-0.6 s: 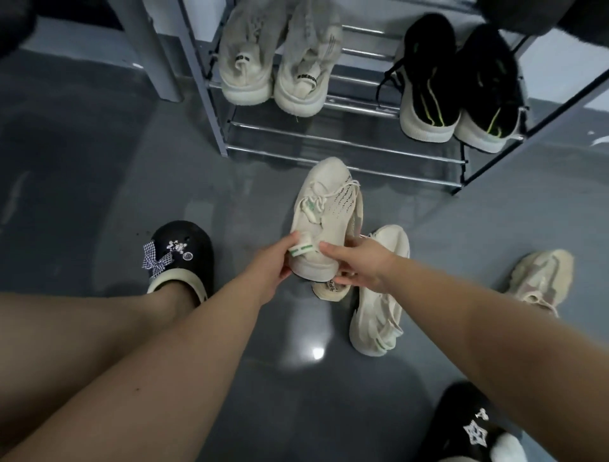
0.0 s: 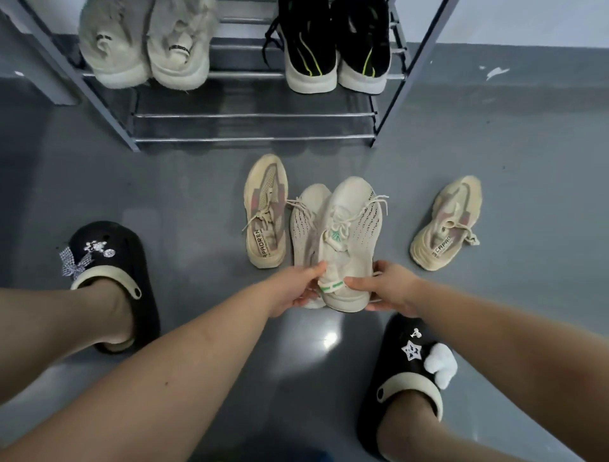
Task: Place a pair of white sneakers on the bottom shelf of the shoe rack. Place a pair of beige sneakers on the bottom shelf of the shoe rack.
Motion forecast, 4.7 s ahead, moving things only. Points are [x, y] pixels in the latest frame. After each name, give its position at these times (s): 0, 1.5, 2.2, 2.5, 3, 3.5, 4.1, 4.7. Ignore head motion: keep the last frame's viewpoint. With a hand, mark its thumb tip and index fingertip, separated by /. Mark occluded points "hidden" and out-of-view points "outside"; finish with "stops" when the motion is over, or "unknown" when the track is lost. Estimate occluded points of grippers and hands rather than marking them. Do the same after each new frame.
white sneaker with green label: [349, 244] [364, 256] [287, 180] [254, 147] [219, 124] [211, 123] [210, 124] [211, 113]
white sneaker with green label: [306, 238] [315, 237] [226, 176] [195, 148] [163, 118] [160, 121] [162, 121] [166, 120]
left hand: [326, 261]/[329, 281] [324, 264]/[319, 262] [239, 197]/[242, 204] [211, 170]/[213, 175] [173, 132]/[171, 135] [159, 128]/[161, 127] [170, 137]/[153, 130] [236, 167]/[212, 136]
right hand: [343, 283]/[354, 274] [357, 276]/[355, 276] [276, 203]/[286, 205] [243, 169]/[256, 170] [201, 136]/[219, 131] [187, 122]/[211, 122] [204, 145]/[221, 122] [242, 170]/[250, 127]

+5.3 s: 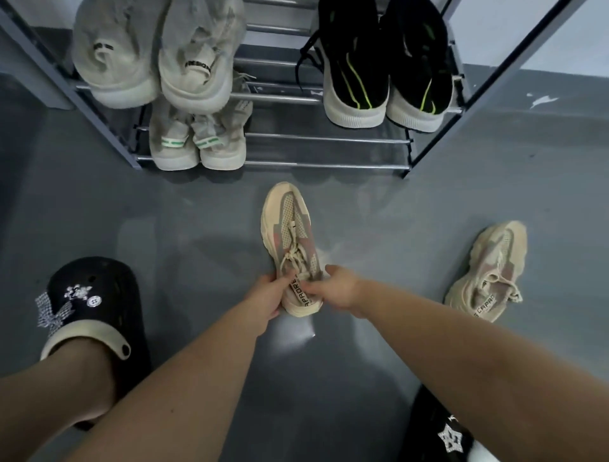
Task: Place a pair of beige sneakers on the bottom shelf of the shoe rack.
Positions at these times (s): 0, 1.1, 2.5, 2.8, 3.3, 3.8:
beige sneaker with pink accents: [291, 248] [425, 256] [332, 235] [322, 213] [330, 162] [327, 152]
beige sneaker with pink accents: [490, 272] [494, 275] [387, 262] [375, 230] [381, 175] [372, 160]
left hand: [296, 269]/[295, 274] [422, 290]/[409, 269] [337, 277]/[336, 269] [320, 263]/[318, 249] [331, 184]/[331, 181] [338, 169]/[308, 151]
right hand: [301, 285]/[316, 280] [473, 307]/[520, 302] [381, 308]/[381, 297] [376, 279]/[369, 265] [387, 193]/[388, 194] [358, 172]/[375, 165]

